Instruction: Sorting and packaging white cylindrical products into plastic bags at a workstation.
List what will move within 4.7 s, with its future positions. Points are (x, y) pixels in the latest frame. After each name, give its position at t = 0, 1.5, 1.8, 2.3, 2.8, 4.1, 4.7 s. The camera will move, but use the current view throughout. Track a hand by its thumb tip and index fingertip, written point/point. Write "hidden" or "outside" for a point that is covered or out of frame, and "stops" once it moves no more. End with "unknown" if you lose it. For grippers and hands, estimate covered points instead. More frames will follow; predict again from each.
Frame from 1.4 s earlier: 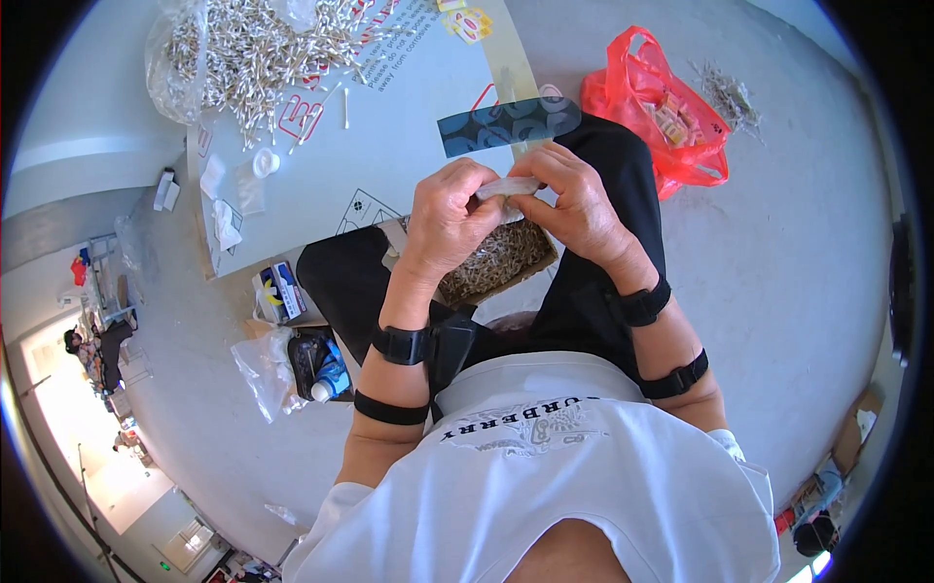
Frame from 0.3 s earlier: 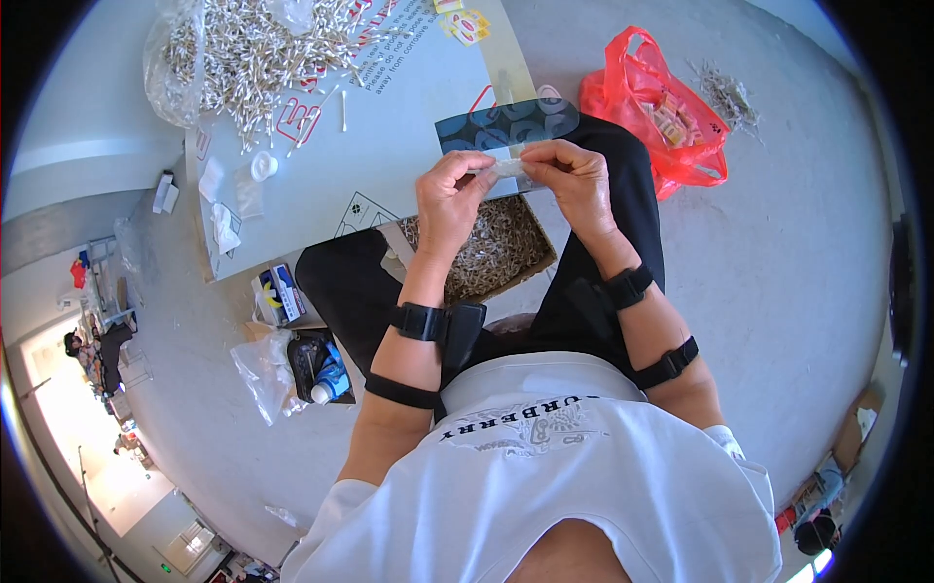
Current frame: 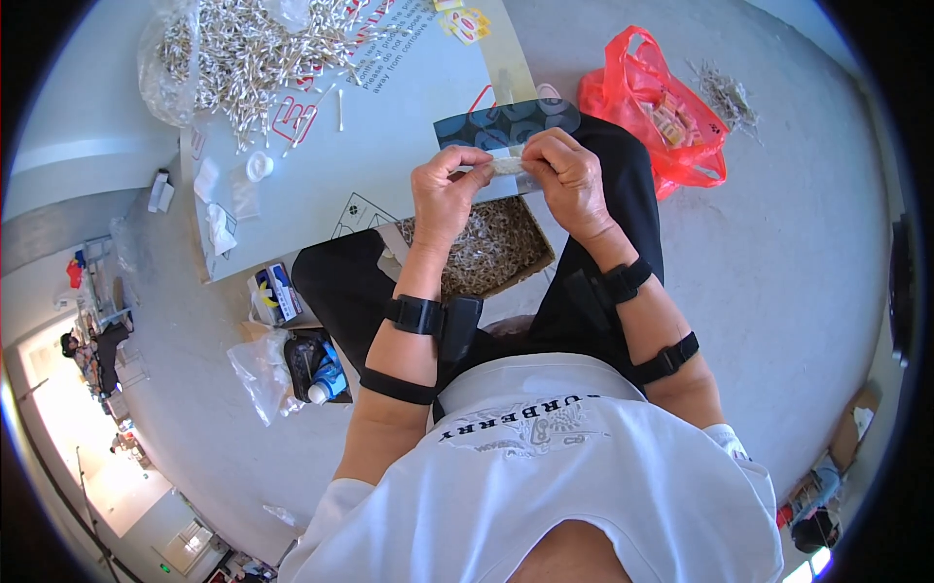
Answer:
small clear plastic bag: hidden hidden hidden (260, 185) hidden (494, 157) (525, 168)
left hand: (492, 167)/(490, 159) (260, 167)/(261, 169) (271, 159)/(269, 166) (264, 199)/(262, 206) (429, 198)/(422, 196) (498, 168)/(489, 182) (495, 166)/(489, 177)
right hand: (528, 162)/(530, 159) (594, 118)/(588, 113) (509, 176)/(507, 176) (508, 176)/(505, 175) (448, 182)/(434, 187) (501, 189)/(503, 188) (559, 157)/(567, 160)

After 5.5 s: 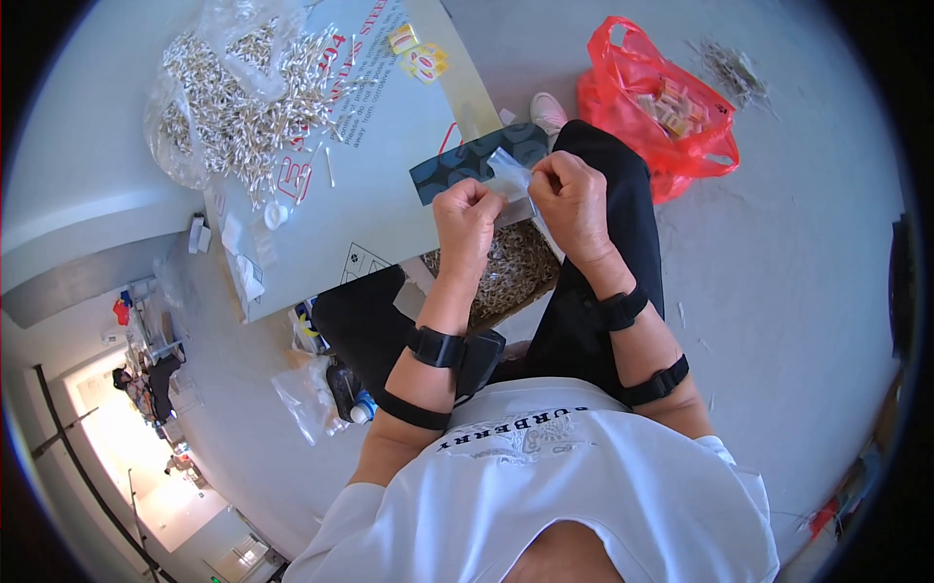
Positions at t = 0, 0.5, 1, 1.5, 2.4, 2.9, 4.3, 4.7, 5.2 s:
small clear plastic bag: (509, 172) (536, 117) (554, 127) (554, 127) (549, 135) (542, 135) (516, 144) stops
single cotton swab: (330, 168) (330, 168) (330, 168) (330, 168) (330, 168) (330, 168) (350, 157) (385, 184) (384, 186)
left hand: (498, 197)/(491, 205) (520, 108)/(511, 106) (539, 116)/(537, 113) (537, 115)/(536, 114) (540, 139)/(536, 137) (536, 150)/(532, 164) (361, 176)/(351, 175) (350, 144)/(341, 130) (375, 133)/(373, 126)
right hand: (537, 176)/(546, 178) (573, 141)/(565, 152) (561, 134)/(558, 140) (561, 138)/(557, 141) (554, 150)/(551, 157) (550, 149)/(551, 158) (432, 178)/(432, 168) (417, 181)/(406, 166) (416, 181)/(409, 168)

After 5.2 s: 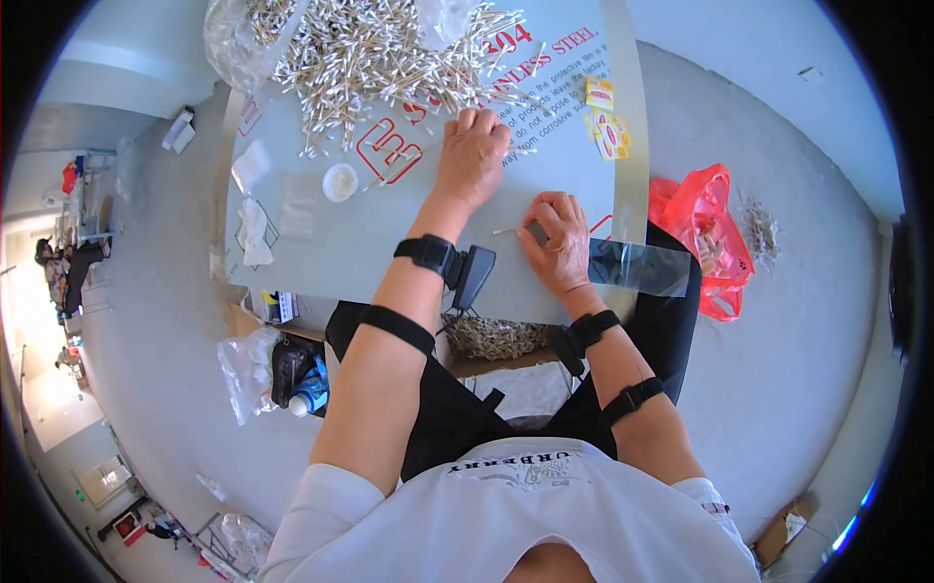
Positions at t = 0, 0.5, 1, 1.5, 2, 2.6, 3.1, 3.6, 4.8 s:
left hand: (498, 154)/(505, 146) (493, 160)/(495, 153) (485, 164)/(473, 162) (470, 142)/(464, 144) (501, 212)/(501, 207) (422, 190)/(415, 183) (375, 139)/(377, 134) (423, 153)/(419, 146) (415, 104)/(421, 105)
right hand: (527, 234)/(533, 221) (535, 213)/(544, 185) (525, 241)/(532, 205) (526, 242)/(533, 206) (523, 241)/(536, 196) (527, 241)/(538, 207) (528, 237)/(538, 206) unknown

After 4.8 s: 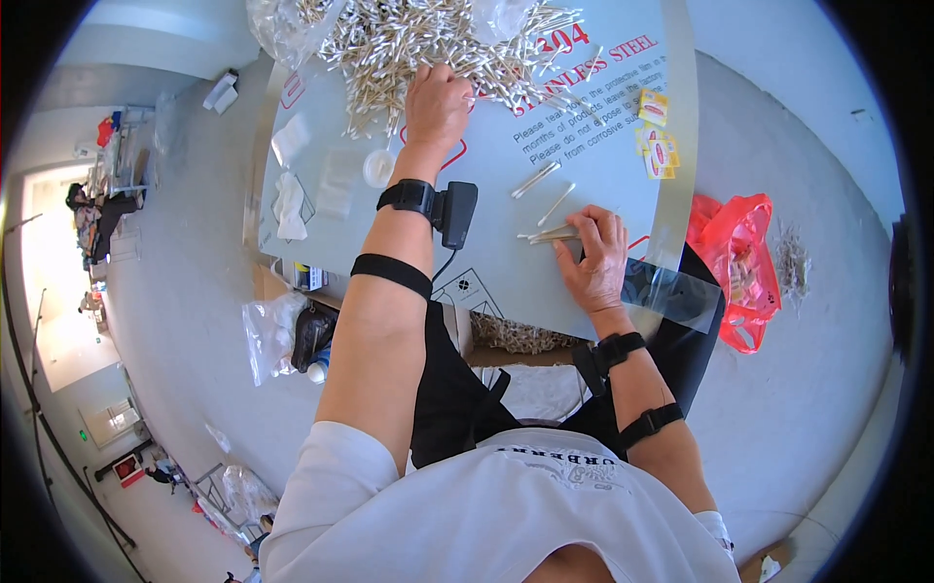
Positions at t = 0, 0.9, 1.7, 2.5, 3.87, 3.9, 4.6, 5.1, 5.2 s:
left hand: (464, 94)/(470, 96) (542, 167)/(539, 161) (472, 134)/(469, 127) (527, 238)/(528, 231) (526, 227)/(527, 223) (526, 227)/(528, 223) (529, 227)/(529, 223) stops
right hand: (564, 246)/(572, 222) (562, 246)/(572, 222) (562, 248)/(571, 224) (585, 235)/(584, 218) (577, 240)/(577, 232) stops

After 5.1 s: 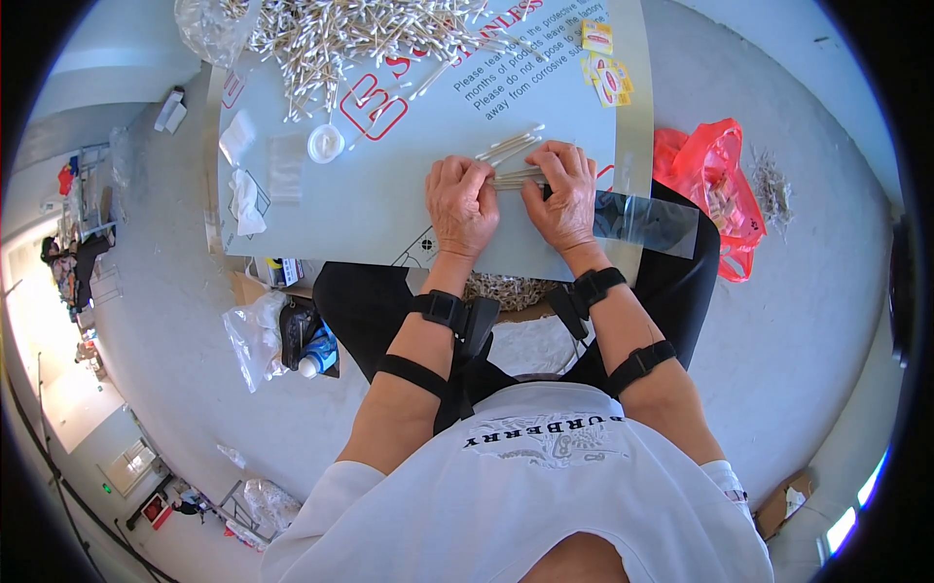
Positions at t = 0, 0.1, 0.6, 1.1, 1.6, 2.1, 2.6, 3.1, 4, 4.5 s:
bunch of cotton swabs: (512, 179) (509, 183) (502, 185) (501, 185) (508, 185) (505, 171) (509, 166) (509, 166) (529, 155) (539, 172)
left hand: (485, 180)/(489, 178) (486, 181)/(489, 177) (481, 170)/(466, 151) (435, 89)/(427, 85) (495, 140)/(496, 134) (467, 110)/(467, 100) (483, 50)/(489, 41) (487, 27)/(486, 26) (543, 172)/(517, 117) (523, 152)/(514, 117)
right hand: (535, 181)/(536, 170) (532, 182)/(536, 174) (528, 178)/(539, 160) (526, 181)/(537, 164) (526, 179)/(537, 151) (525, 171)/(537, 139) (524, 172)/(537, 143) (531, 174)/(537, 148) (581, 166)/(580, 151) (560, 145)/(556, 124)

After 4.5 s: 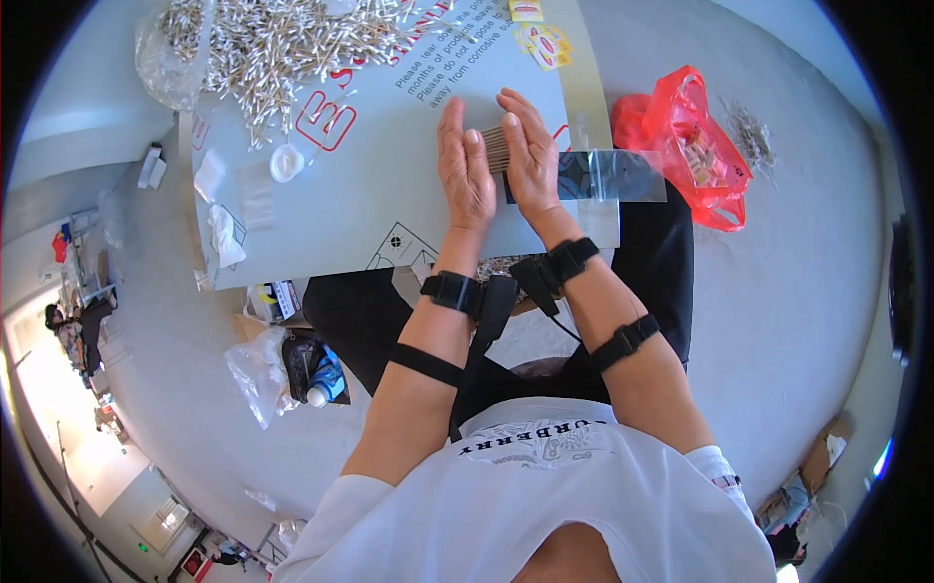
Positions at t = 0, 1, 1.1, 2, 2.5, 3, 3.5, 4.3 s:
bunch of cotton swabs: (495, 149) (538, 176) (538, 178) (540, 176) (544, 176) (546, 177) (551, 174) (573, 176)
left hand: (472, 131)/(459, 101) (552, 223)/(520, 163) (530, 203)/(491, 150) (552, 206)/(522, 144) (557, 215)/(532, 150) (557, 210)/(534, 149) (563, 208)/(534, 149) (588, 213)/(559, 154)
right hand: (509, 117)/(502, 99) (568, 168)/(560, 146) (575, 162)/(566, 140) (581, 175)/(581, 143) (567, 193)/(566, 168) (559, 200)/(561, 160) (585, 181)/(589, 184) (594, 180)/(600, 184)

